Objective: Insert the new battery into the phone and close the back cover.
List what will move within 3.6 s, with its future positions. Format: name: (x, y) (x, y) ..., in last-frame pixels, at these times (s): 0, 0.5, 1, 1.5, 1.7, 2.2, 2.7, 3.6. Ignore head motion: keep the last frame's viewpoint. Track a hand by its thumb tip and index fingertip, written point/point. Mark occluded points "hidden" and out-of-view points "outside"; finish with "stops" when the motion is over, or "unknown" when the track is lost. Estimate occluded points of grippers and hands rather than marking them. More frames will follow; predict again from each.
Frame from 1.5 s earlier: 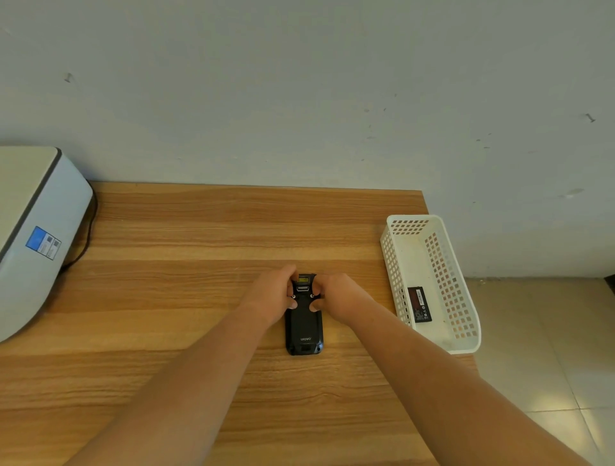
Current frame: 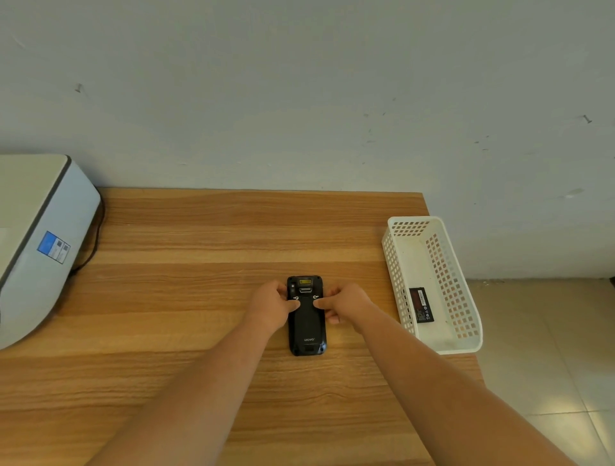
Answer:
left hand: (298, 302)/(289, 290) (298, 302)/(288, 292) (299, 310)/(287, 297) (301, 318)/(287, 305) (302, 323)/(289, 310) (302, 341)/(287, 311) (296, 310)/(287, 313) (299, 301)/(291, 300)
right hand: (314, 304)/(324, 298) (311, 303)/(324, 299) (315, 309)/(323, 301) (316, 318)/(326, 313) (313, 324)/(324, 314) (311, 341)/(323, 323) (313, 307)/(326, 305) (314, 305)/(325, 304)

